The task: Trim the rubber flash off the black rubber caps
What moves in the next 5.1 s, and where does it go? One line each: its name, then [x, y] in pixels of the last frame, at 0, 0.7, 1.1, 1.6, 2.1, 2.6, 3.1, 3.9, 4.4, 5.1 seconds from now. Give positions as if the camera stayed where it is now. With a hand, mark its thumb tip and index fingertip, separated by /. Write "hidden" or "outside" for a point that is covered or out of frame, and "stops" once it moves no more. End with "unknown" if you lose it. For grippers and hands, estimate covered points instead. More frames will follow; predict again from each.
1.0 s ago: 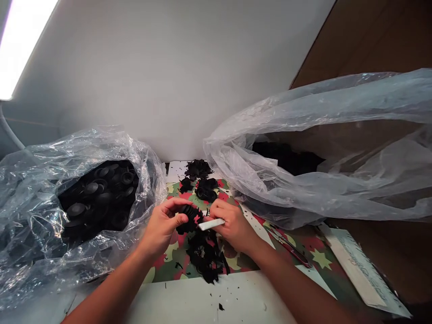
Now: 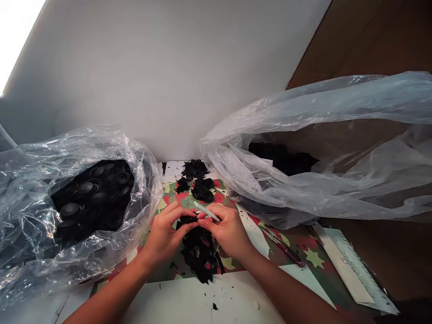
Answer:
white-handled trimming tool: [207, 212] [235, 188] [217, 205] [213, 204] [215, 212] [200, 225] [190, 223] [189, 250] [200, 228] [196, 232]
black ribbed rubber cap: [188, 221] [191, 221] [189, 218] [192, 220] [196, 214] [193, 217] [187, 218] [186, 220] [184, 218] [186, 221]
left hand: [193, 219]/[196, 220] [195, 222]/[197, 220] [198, 224]/[194, 215] [198, 227]/[199, 212] [195, 220]/[193, 209] [184, 224]/[195, 207] [175, 227]/[193, 212] [191, 214]/[181, 204] [184, 215]/[179, 199] [188, 225]/[191, 207]
right hand: [200, 219]/[198, 222] [215, 195]/[220, 206] [203, 206]/[203, 218] [199, 213]/[206, 226] [195, 217]/[200, 228] [195, 221]/[190, 211] [197, 223]/[195, 222] [196, 226]/[196, 239] [195, 217]/[198, 227] [198, 219]/[193, 221]

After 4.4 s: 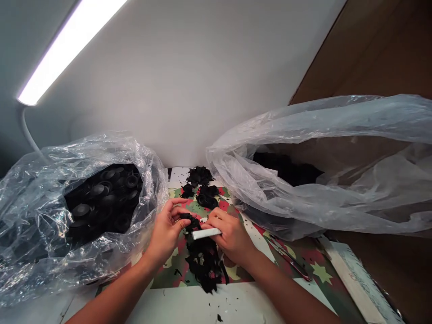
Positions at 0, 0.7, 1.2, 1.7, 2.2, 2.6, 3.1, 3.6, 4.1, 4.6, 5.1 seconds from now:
white-handled trimming tool: [207, 233] [203, 237] [199, 225] [208, 239] [206, 249] [203, 241] [221, 211] [225, 211] [227, 211] [219, 213] [230, 211]
black ribbed rubber cap: [191, 222] [193, 226] [195, 230] [193, 230] [195, 233] [195, 233] [194, 221] [200, 219] [194, 216] [198, 225] [195, 226]
left hand: [192, 219]/[187, 203] [194, 229]/[198, 211] [195, 232]/[193, 223] [197, 232]/[193, 224] [190, 234]/[195, 227] [192, 236]/[198, 232] [195, 222]/[188, 210] [202, 221]/[196, 213] [197, 216]/[195, 211] [202, 229]/[206, 217] [195, 224]/[198, 226]
right hand: [202, 222]/[204, 232] [205, 224]/[200, 226] [213, 217]/[208, 220] [203, 226]/[194, 227] [206, 230]/[197, 229] [208, 226]/[204, 231] [208, 217]/[209, 222] [205, 220]/[209, 226] [215, 210]/[216, 234] [204, 216]/[208, 230] [215, 209]/[209, 228]

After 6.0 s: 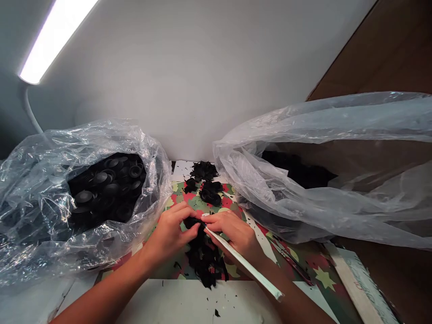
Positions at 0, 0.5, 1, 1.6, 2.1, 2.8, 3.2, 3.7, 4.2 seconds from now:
white-handled trimming tool: [240, 260] [234, 268] [248, 227] [248, 240] [247, 238] [249, 222] [255, 240] [247, 256] [246, 256]
black ribbed rubber cap: [192, 223] [192, 223] [195, 215] [199, 212] [200, 213] [195, 211] [196, 211] [198, 216] [198, 216]
left hand: [196, 222]/[201, 225] [194, 221]/[199, 225] [201, 219]/[200, 215] [203, 216]/[196, 206] [207, 215]/[198, 209] [193, 205]/[198, 204] [196, 208]/[196, 209] [197, 207]/[191, 216] [200, 209]/[192, 218]
right hand: [209, 228]/[205, 235] [207, 228]/[203, 237] [216, 210]/[216, 217] [213, 221]/[214, 229] [224, 207]/[218, 213] [214, 215]/[219, 226] [219, 217]/[218, 225] [213, 224]/[208, 230] [212, 224]/[208, 230]

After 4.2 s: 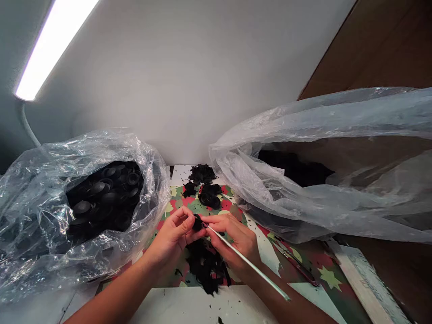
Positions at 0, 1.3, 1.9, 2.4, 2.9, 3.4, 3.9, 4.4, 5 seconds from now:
white-handled trimming tool: [246, 261] [248, 227] [249, 244] [251, 247] [250, 252] [239, 229] [243, 211] [221, 232] [249, 241]
black ribbed rubber cap: [196, 222] [197, 223] [196, 219] [195, 219] [198, 223] [192, 221] [112, 172] [125, 170] [125, 170]
left hand: [197, 215]/[190, 224] [201, 224]/[193, 227] [204, 222]/[199, 229] [204, 224]/[200, 230] [208, 231]/[203, 240] [204, 226]/[185, 201] [115, 182]/[121, 166] [168, 202]/[175, 188] [202, 223]/[196, 208]
right hand: [211, 229]/[207, 235] [216, 211]/[215, 220] [212, 224]/[210, 229] [212, 224]/[210, 231] [213, 221]/[210, 231] [208, 214]/[210, 223] [219, 204]/[223, 212] [202, 234]/[203, 239] [214, 217]/[213, 224]

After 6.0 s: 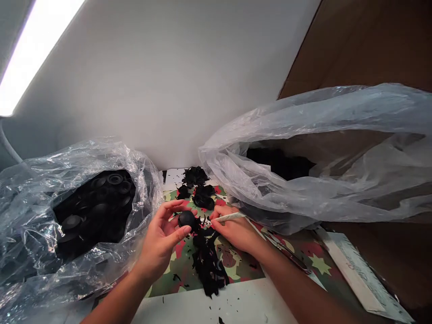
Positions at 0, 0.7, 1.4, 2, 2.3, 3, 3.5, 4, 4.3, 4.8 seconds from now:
white-handled trimming tool: [228, 218] [199, 249] [202, 246] [201, 278] [192, 288] [206, 224] [219, 209] [213, 228] [203, 243] [197, 256]
black ribbed rubber cap: [186, 220] [195, 224] [191, 226] [188, 232] [192, 233] [187, 223] [192, 222] [194, 221] [188, 223] [192, 232]
left hand: [191, 226]/[182, 207] [193, 225]/[199, 213] [196, 231]/[200, 223] [200, 232]/[197, 233] [195, 219]/[192, 227] [186, 225]/[187, 217] [188, 220]/[193, 214] [194, 222]/[194, 210] [195, 230]/[191, 211] [194, 238]/[201, 228]
right hand: [216, 218]/[218, 225] [196, 227]/[203, 236] [198, 229]/[203, 234] [203, 239]/[208, 252] [196, 240]/[202, 255] [193, 223]/[199, 233] [199, 222]/[199, 233] [197, 225]/[200, 235] [201, 225]/[197, 237] [194, 235]/[201, 235]

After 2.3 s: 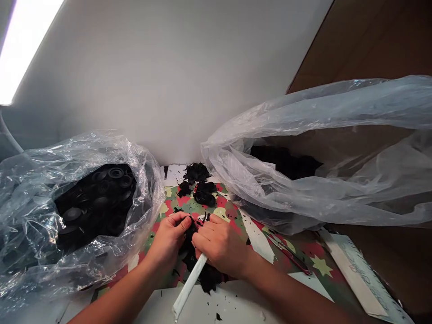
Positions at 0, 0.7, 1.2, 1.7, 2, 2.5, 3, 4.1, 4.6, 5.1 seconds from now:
white-handled trimming tool: [190, 283] [207, 220] [221, 206] [213, 225] [202, 239] [196, 252] [209, 241] [200, 311] [202, 247] [195, 253]
black ribbed rubber cap: [192, 229] [187, 219] [192, 218] [195, 217] [188, 219] [192, 228] [183, 224] [175, 216] [187, 224] [188, 228]
left hand: [196, 215]/[192, 223] [186, 221]/[187, 213] [188, 216]/[194, 210] [194, 218]/[194, 206] [195, 226]/[191, 207] [194, 234]/[201, 225] [189, 227]/[190, 221] [180, 221]/[185, 219] [188, 226]/[191, 222] [190, 228]/[194, 225]
right hand: [196, 237]/[202, 252] [193, 219]/[199, 229] [199, 218]/[199, 229] [197, 221]/[200, 231] [201, 222]/[197, 233] [193, 231]/[201, 231] [203, 219]/[205, 233] [194, 257]/[199, 277] [199, 221]/[193, 224] [203, 223]/[198, 234]

